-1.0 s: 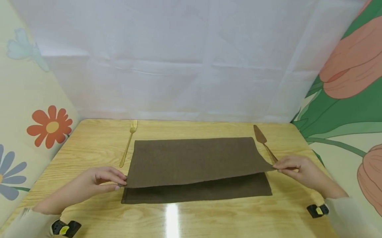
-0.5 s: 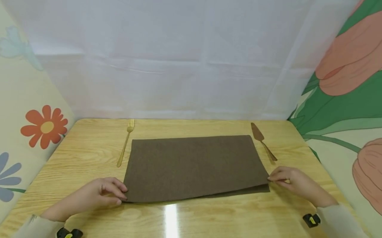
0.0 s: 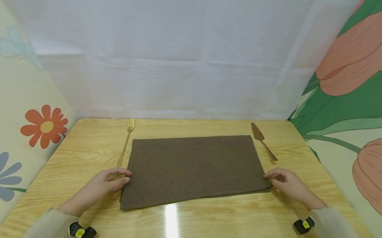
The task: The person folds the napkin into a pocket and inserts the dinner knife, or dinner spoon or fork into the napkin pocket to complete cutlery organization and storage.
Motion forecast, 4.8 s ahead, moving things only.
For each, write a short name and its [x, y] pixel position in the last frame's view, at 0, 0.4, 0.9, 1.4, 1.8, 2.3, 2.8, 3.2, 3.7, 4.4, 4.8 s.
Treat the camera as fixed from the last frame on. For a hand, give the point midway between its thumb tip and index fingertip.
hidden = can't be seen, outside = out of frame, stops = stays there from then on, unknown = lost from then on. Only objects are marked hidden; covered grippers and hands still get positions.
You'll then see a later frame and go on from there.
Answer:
left hand: [121, 175] [121, 161] [122, 162] [118, 183] [119, 187] [124, 182] [127, 169] [127, 158] [130, 159] [124, 181] [123, 176]
right hand: [253, 177] [251, 177] [249, 186] [250, 179] [250, 178] [250, 176] [243, 161] [242, 150] [242, 165] [246, 174] [251, 176]

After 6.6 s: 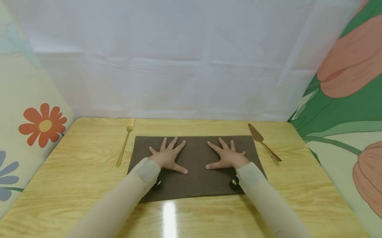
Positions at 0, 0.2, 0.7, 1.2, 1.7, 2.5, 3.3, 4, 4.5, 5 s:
left hand: [173, 155] [164, 156] [144, 162] [135, 163] [161, 161] [200, 172] [238, 175] [232, 172] [229, 169] [232, 172]
right hand: [196, 153] [204, 156] [224, 160] [234, 162] [244, 154] [251, 171] [242, 155] [243, 147] [235, 139] [236, 132]

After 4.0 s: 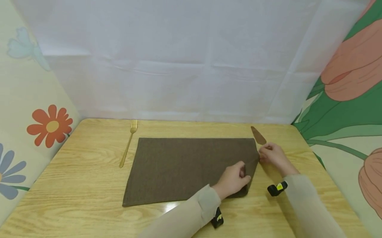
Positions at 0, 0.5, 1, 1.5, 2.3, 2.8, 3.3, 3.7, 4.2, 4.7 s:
brown cloth napkin: [196, 169] [193, 169] [193, 169] [198, 168] [188, 165] [185, 166] [179, 166] [176, 166] [173, 166] [171, 168]
left hand: [234, 175] [230, 171] [234, 175] [228, 167] [186, 174] [164, 177] [149, 179] [137, 184] [129, 191] [123, 196]
right hand: [246, 149] [238, 141] [239, 134] [241, 119] [215, 105] [197, 110] [184, 118] [175, 119] [158, 122] [148, 126]

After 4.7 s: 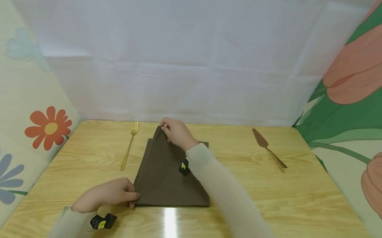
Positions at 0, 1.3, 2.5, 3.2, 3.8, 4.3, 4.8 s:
left hand: [125, 200] [120, 201] [163, 166] [159, 176] [167, 175] [163, 164] [161, 167]
right hand: [149, 128] [147, 140] [174, 158] [177, 178] [183, 175] [181, 184] [167, 186]

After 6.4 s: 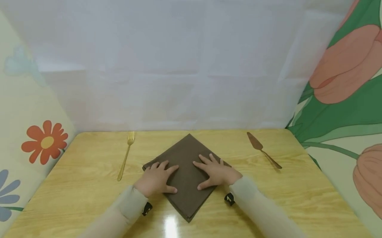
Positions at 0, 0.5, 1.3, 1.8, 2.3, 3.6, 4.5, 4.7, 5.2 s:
brown cloth napkin: [188, 173] [188, 173] [187, 168] [187, 165] [187, 166] hidden [187, 163] stops

